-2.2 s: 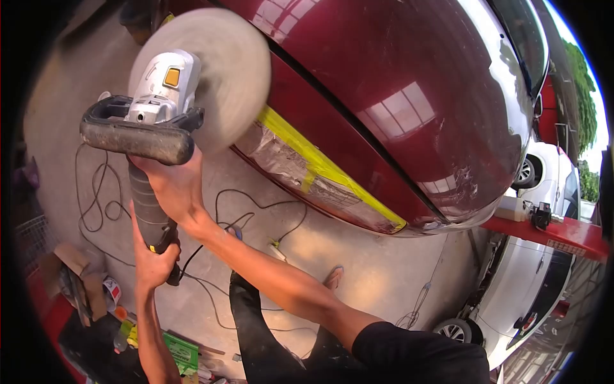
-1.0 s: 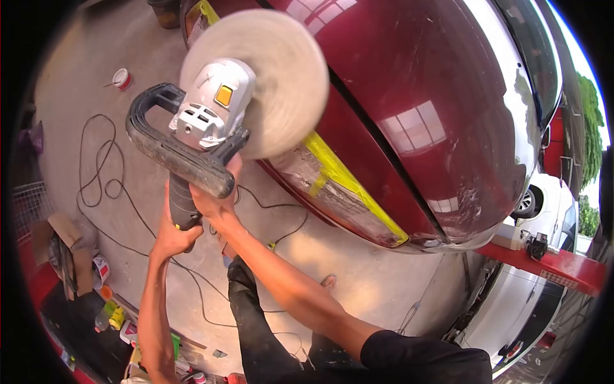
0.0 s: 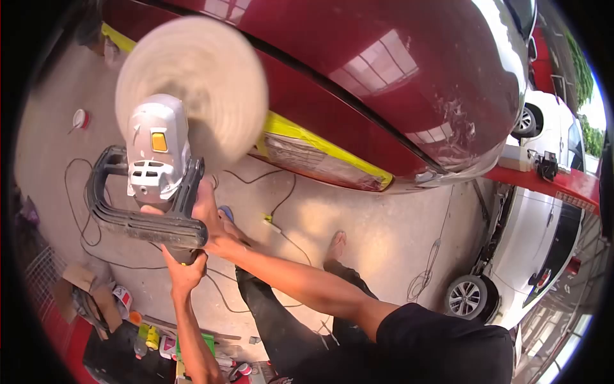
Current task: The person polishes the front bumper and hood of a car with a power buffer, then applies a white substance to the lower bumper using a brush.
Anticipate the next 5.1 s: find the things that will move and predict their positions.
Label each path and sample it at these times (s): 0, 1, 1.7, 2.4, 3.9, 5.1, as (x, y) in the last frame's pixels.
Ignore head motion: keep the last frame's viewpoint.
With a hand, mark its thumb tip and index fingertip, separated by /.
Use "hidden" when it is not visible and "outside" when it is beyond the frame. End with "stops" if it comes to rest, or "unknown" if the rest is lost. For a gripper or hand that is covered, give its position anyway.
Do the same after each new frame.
silver and black power buffer with round wool pad: (161, 149) (384, 227) (405, 231) (387, 241) (389, 240) (367, 230)
left hand: (197, 250)/(174, 226) (367, 275)/(360, 262) (391, 283)/(385, 269) (386, 293)/(374, 279) (397, 288)/(385, 278) (379, 289)/(360, 282)
right hand: (141, 211)/(160, 175) (390, 260)/(377, 244) (402, 266)/(395, 254) (399, 272)/(392, 257) (408, 271)/(398, 255) (385, 275)/(377, 257)

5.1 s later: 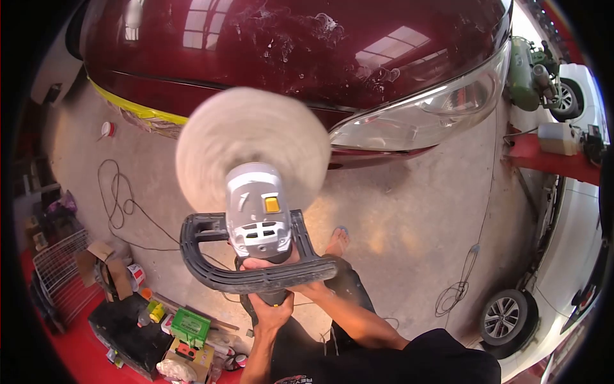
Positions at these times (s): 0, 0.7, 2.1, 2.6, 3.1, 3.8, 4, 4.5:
silver and black power buffer with round wool pad: (256, 205) (229, 201) (299, 209) (226, 196) (250, 178) (235, 182) (230, 192) (227, 204)
left hand: (289, 289)/(247, 268) (242, 276)/(232, 264) (265, 289)/(253, 261) (193, 258)/(179, 243) (191, 249)/(182, 241) (187, 253)/(176, 242) (193, 265)/(181, 250) (216, 277)/(193, 251)
right hand: (261, 265)/(267, 242) (215, 246)/(228, 226) (248, 253)/(258, 229) (206, 261)/(210, 228) (227, 248)/(228, 204) (222, 255)/(225, 210) (220, 257)/(225, 216) (211, 261)/(223, 233)

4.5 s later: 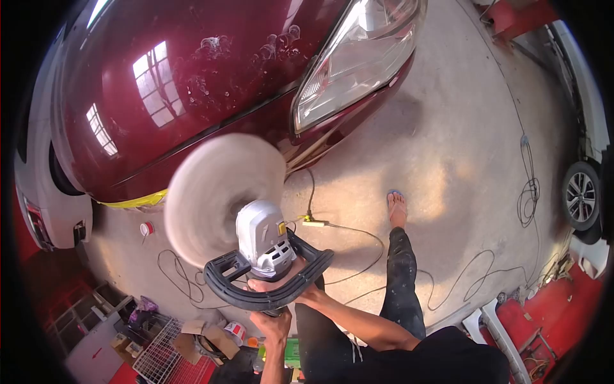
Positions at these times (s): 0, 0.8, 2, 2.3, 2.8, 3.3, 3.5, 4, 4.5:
silver and black power buffer with round wool pad: (257, 230) (288, 217) (253, 229) (287, 219) (249, 229) (302, 219) (254, 234) (311, 206) (280, 215)
left hand: (281, 298)/(249, 284) (326, 281)/(287, 271) (271, 286)/(246, 270) (283, 277)/(265, 261) (266, 277)/(231, 267) (293, 279)/(269, 256) (286, 293)/(262, 278) (309, 287)/(272, 262) (295, 301)/(259, 280)
right hand: (265, 285)/(266, 257) (303, 281)/(307, 256) (245, 280)/(250, 255) (262, 265)/(266, 245) (240, 275)/(243, 257) (281, 272)/(287, 253) (270, 293)/(272, 273) (320, 254)/(315, 235) (289, 272)/(295, 251)

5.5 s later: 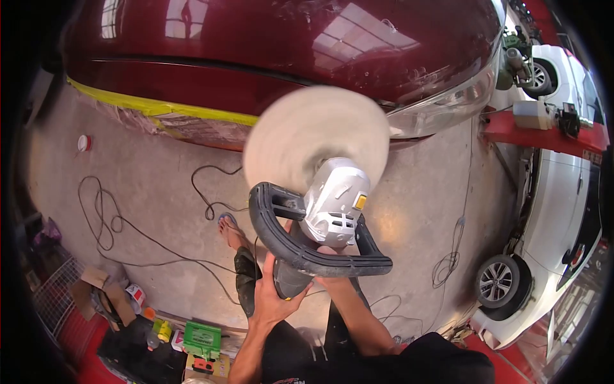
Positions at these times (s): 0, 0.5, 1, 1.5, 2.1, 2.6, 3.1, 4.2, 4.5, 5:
silver and black power buffer with round wool pad: (331, 198) (307, 199) (223, 198) (340, 195) (358, 196) (338, 203) (195, 191) (144, 171) (263, 191) (152, 173)
left hand: (306, 285)/(272, 249) (294, 286)/(258, 253) (258, 289)/(234, 268) (311, 277)/(290, 247) (335, 276)/(319, 252) (314, 276)/(294, 250) (207, 271)/(190, 253) (163, 272)/(138, 242) (216, 286)/(191, 241) (169, 284)/(139, 246)
right hand: (301, 251)/(304, 231) (289, 254)/(288, 225) (231, 265)/(227, 230) (337, 249)/(319, 230) (342, 247)/(335, 225) (326, 251)/(315, 233) (184, 239)/(190, 215) (132, 224)/(142, 199) (246, 244)/(236, 225) (148, 231)/(158, 205)

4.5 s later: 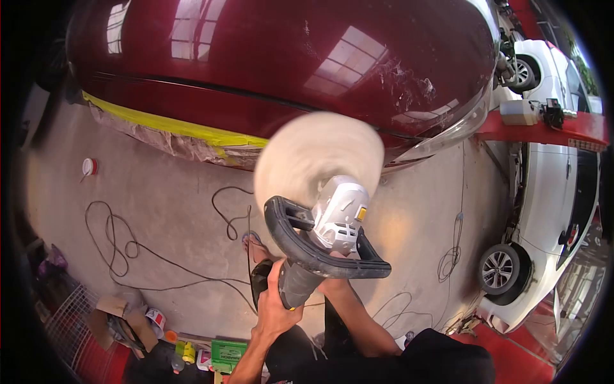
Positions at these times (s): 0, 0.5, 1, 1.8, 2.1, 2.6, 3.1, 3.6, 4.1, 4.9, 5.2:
silver and black power buffer with round wool pad: (333, 211) (226, 202) (302, 209) (249, 207) (345, 211) (249, 211) (344, 216) (188, 195) (279, 210) (264, 201) (228, 205)
left hand: (299, 296)/(277, 261) (251, 304)/(214, 274) (284, 301)/(253, 268) (277, 306)/(244, 281) (326, 299)/(301, 267) (280, 302)/(243, 279) (320, 292)/(298, 261) (196, 281)/(171, 253) (236, 281)/(217, 244) (240, 298)/(211, 259) (224, 302)/(193, 267)
right hand: (321, 256)/(304, 241) (235, 258)/(238, 233) (299, 260)/(279, 239) (256, 265)/(260, 235) (337, 253)/(326, 237) (260, 270)/(263, 241) (332, 259)/(330, 237) (165, 243)/(170, 221) (256, 252)/(251, 232) (250, 251)/(245, 229) (208, 256)/(212, 232)

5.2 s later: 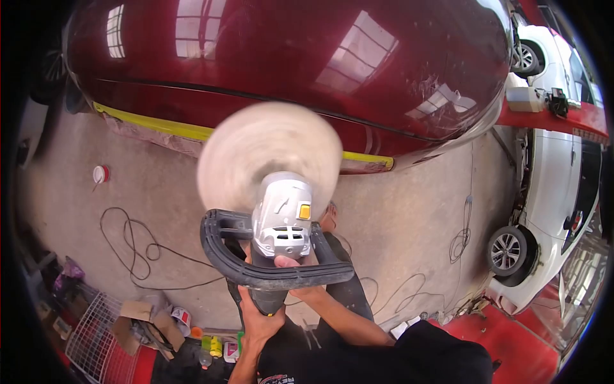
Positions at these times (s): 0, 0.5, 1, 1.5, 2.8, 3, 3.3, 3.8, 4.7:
silver and black power buffer with round wool pad: (281, 210) (351, 212) (321, 213) (286, 217) (354, 218) (362, 219) (376, 219) (260, 216) (249, 216)
left hand: (281, 301)/(250, 273) (317, 304)/(293, 267) (305, 304)/(277, 271) (290, 309)/(262, 280) (318, 302)/(300, 259) (321, 299)/(306, 257) (323, 298)/(312, 255) (276, 307)/(250, 288) (264, 296)/(247, 278)
right hand: (270, 262)/(267, 237) (337, 256)/(321, 235) (321, 257)/(303, 241) (282, 266)/(281, 244) (346, 259)/(334, 247) (360, 252)/(331, 242) (376, 246)/(338, 235) (260, 266)/(252, 246) (256, 260)/(249, 236)

